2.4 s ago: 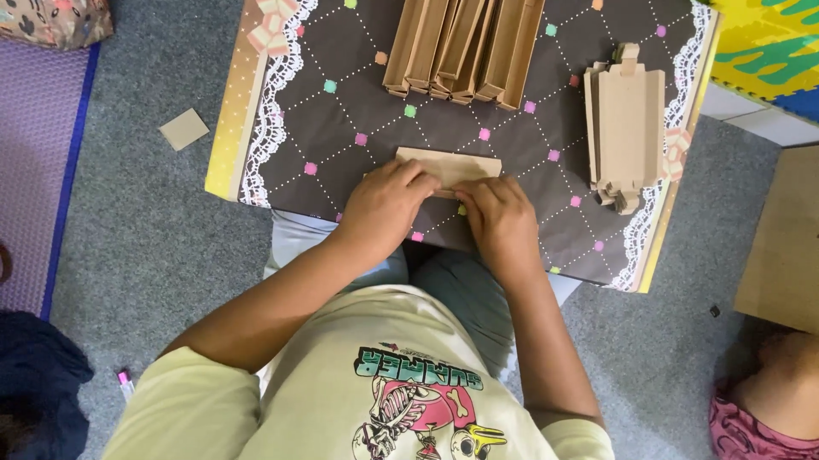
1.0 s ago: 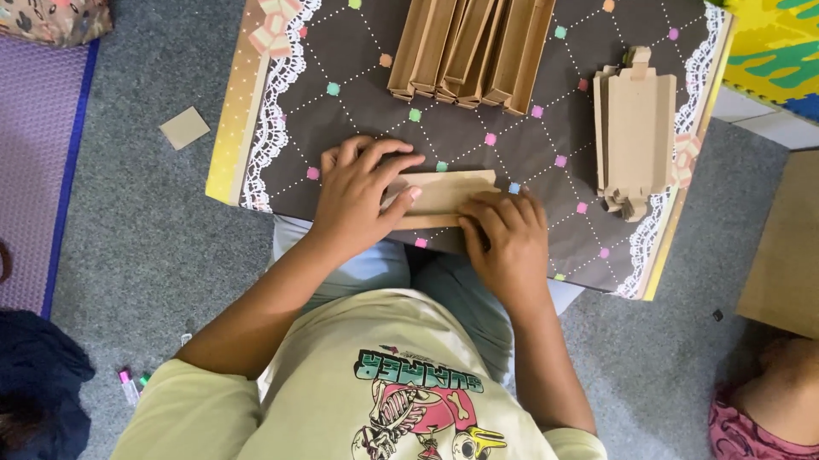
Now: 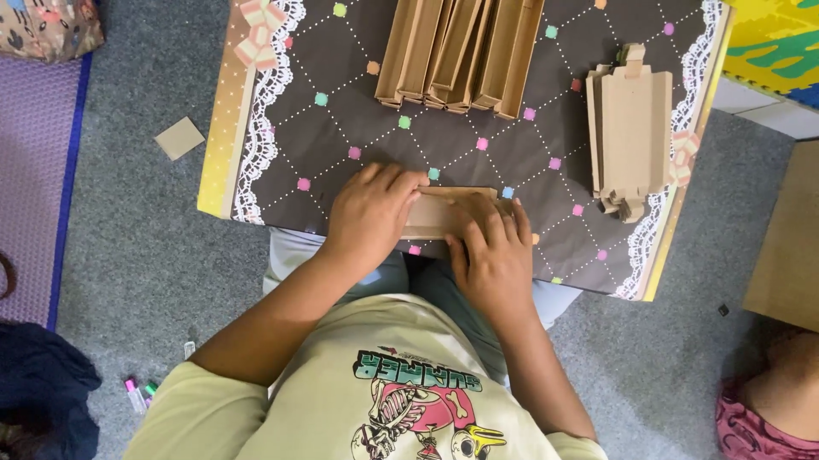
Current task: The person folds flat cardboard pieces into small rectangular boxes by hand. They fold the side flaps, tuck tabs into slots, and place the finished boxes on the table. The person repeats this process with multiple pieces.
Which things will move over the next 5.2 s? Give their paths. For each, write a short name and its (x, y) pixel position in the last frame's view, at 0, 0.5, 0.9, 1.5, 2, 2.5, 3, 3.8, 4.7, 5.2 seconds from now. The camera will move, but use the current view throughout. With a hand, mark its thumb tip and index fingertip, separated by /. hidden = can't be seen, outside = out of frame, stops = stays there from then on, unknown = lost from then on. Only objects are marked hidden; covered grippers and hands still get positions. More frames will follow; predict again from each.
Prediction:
brown cardboard box blank: (443, 213) (434, 211) (434, 210) (433, 219) (433, 217) (434, 213) (437, 225) (429, 223) (434, 227) (434, 218)
left hand: (416, 193)/(418, 190) (410, 199)/(417, 197) (404, 197)/(421, 182) (411, 216)/(418, 215) (420, 241)/(428, 213) (415, 223)/(420, 208) (419, 245)/(421, 198) (425, 241)/(422, 250) (425, 218)/(432, 224) (424, 202)/(410, 227)
right hand: (446, 233)/(462, 217) (446, 221)/(449, 201) (448, 193)/(451, 179) (461, 219)/(454, 218) (459, 229)/(445, 210) (447, 216)/(453, 209) (457, 234)/(459, 239) (447, 237)/(460, 221) (453, 237)/(449, 223) (412, 257)/(436, 217)

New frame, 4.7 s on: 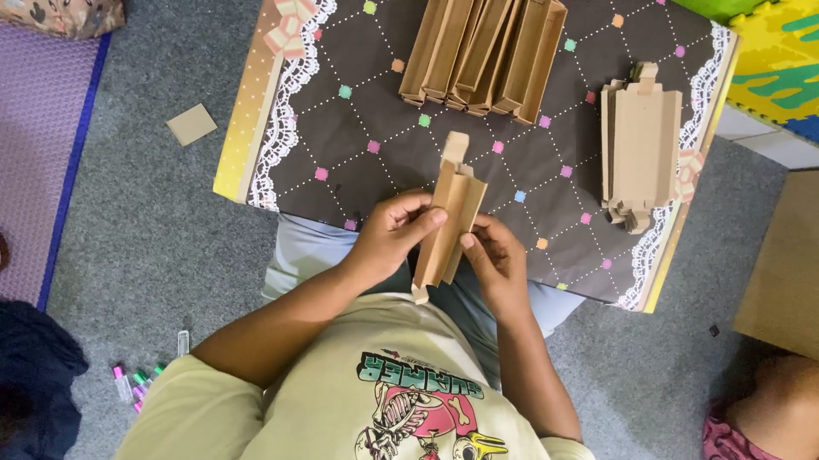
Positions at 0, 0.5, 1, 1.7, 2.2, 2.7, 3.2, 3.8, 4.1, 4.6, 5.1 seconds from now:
brown cardboard box blank: (449, 221) (450, 213) (452, 156) (463, 157) (464, 162) (447, 161) (429, 167) (417, 167) (447, 153) (452, 160) (455, 161)
left hand: (442, 211)/(448, 217) (443, 195)/(427, 220) (433, 133)/(438, 153) (444, 161)/(455, 124) (440, 174)/(432, 187) (451, 162)/(463, 165) (454, 161)/(451, 174) (408, 122)/(429, 128) (436, 143)/(464, 130) (448, 155)/(461, 129) (437, 156)/(446, 145)
right hand: (467, 233)/(463, 219) (424, 251)/(449, 214) (440, 198)/(459, 175) (455, 186)/(483, 173) (469, 187)/(498, 177) (456, 187)/(482, 167) (446, 190)/(455, 190) (436, 197)/(443, 182) (456, 189)/(478, 164) (453, 202)/(472, 166) (475, 198)/(472, 168)

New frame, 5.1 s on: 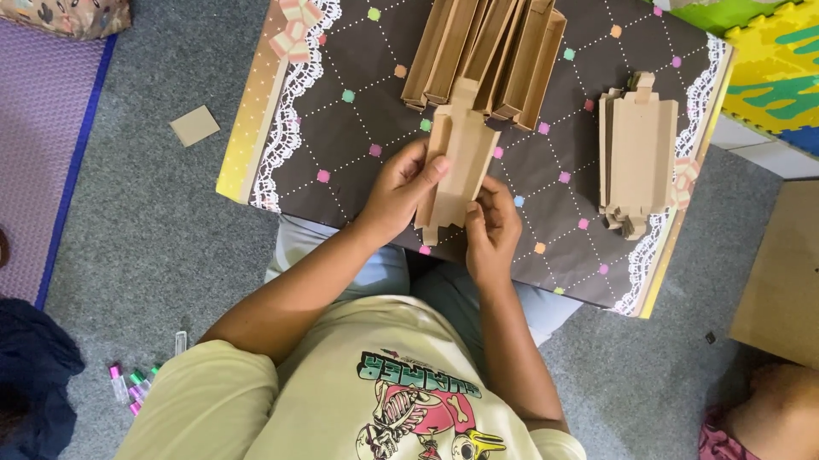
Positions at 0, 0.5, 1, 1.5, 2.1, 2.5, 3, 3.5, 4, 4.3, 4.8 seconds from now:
brown cardboard box blank: (457, 167) (443, 169) (441, 170) (455, 177) (456, 173) (463, 194) (460, 211) (450, 222) (454, 232) stops
left hand: (440, 163)/(449, 152) (434, 169)/(442, 129) (443, 173)/(459, 125) (444, 171)/(474, 146) (455, 170)/(469, 153) (473, 187)/(489, 167) (483, 199)/(496, 202) (473, 188)/(482, 159) (467, 184)/(465, 176) (469, 192)/(475, 149) (459, 180)/(476, 155)
right hand: (476, 204)/(474, 175) (449, 212)/(461, 190) (444, 200)/(455, 184) (443, 196)/(476, 191) (468, 187)/(479, 152) (483, 188)/(528, 145) (509, 178)/(510, 179) (489, 185)/(505, 168) (486, 185)/(485, 190) (483, 187)/(496, 164) (475, 187)/(481, 178)

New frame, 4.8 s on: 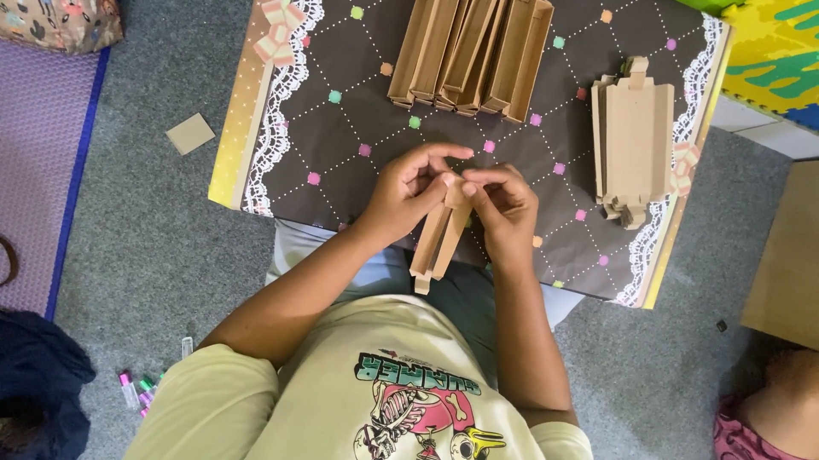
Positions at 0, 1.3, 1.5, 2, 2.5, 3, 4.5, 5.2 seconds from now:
brown cardboard box blank: (442, 230) (433, 219) (457, 202) (482, 165) (431, 180) (428, 213) (433, 218) (438, 229)
left hand: (447, 177)/(464, 151) (448, 186)/(460, 136) (447, 170)/(463, 137) (403, 145)/(435, 118) (412, 147)/(382, 90) (447, 180)/(442, 149) (454, 175)/(458, 158) (453, 180)/(459, 151)
right hand: (465, 184)/(471, 174) (462, 179)/(470, 167) (513, 170)/(517, 163) (542, 165)/(551, 161) (456, 198)/(467, 190) (463, 188)/(471, 170) (463, 185)/(477, 155) (466, 184)/(469, 177)

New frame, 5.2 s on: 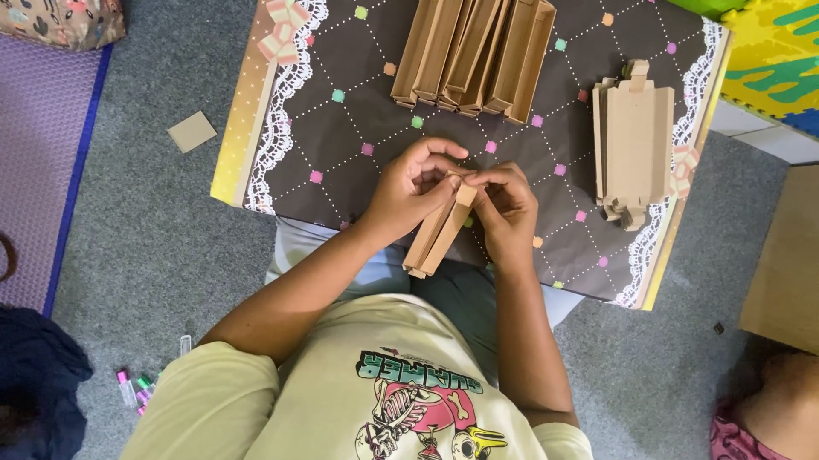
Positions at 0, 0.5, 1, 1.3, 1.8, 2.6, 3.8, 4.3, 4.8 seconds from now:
brown cardboard box blank: (440, 229) (434, 230) (435, 216) (434, 226) (431, 224) (442, 228) (454, 188) (455, 186) (445, 188)
left hand: (456, 181)/(462, 151) (457, 180)/(475, 144) (450, 169)/(469, 142) (455, 177)/(473, 158) (449, 175)/(469, 148) (460, 197)/(487, 160) (435, 155)/(441, 111) (458, 177)/(459, 139) (442, 173)/(445, 126)
right hand: (469, 184)/(472, 178) (463, 184)/(491, 159) (448, 190)/(466, 169) (466, 177)/(474, 175) (459, 180)/(470, 171) (503, 170)/(507, 164) (471, 197)/(491, 149) (474, 196)/(491, 148) (448, 192)/(477, 158)

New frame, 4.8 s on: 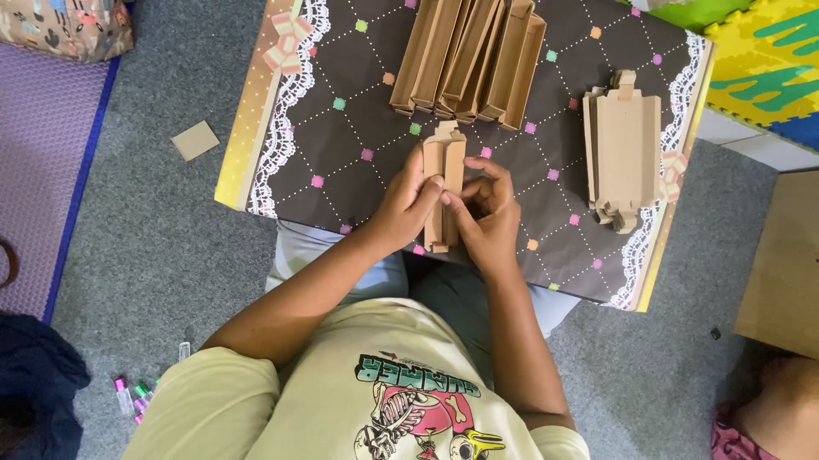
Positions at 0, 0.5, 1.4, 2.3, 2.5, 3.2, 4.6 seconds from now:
brown cardboard box blank: (443, 190) (464, 191) (437, 170) (388, 147) (400, 148) (425, 137) (407, 133)
left hand: (439, 176)/(442, 131) (456, 181)/(481, 171) (435, 162)/(445, 126) (367, 135)/(371, 105) (373, 137)/(403, 118) (418, 154)/(441, 125) (395, 138)/(419, 109)
right hand: (445, 195)/(473, 162) (466, 185)/(469, 166) (434, 204)/(439, 151) (427, 211)/(421, 197) (417, 210)/(411, 198) (427, 200)/(428, 193) (414, 213)/(424, 212)

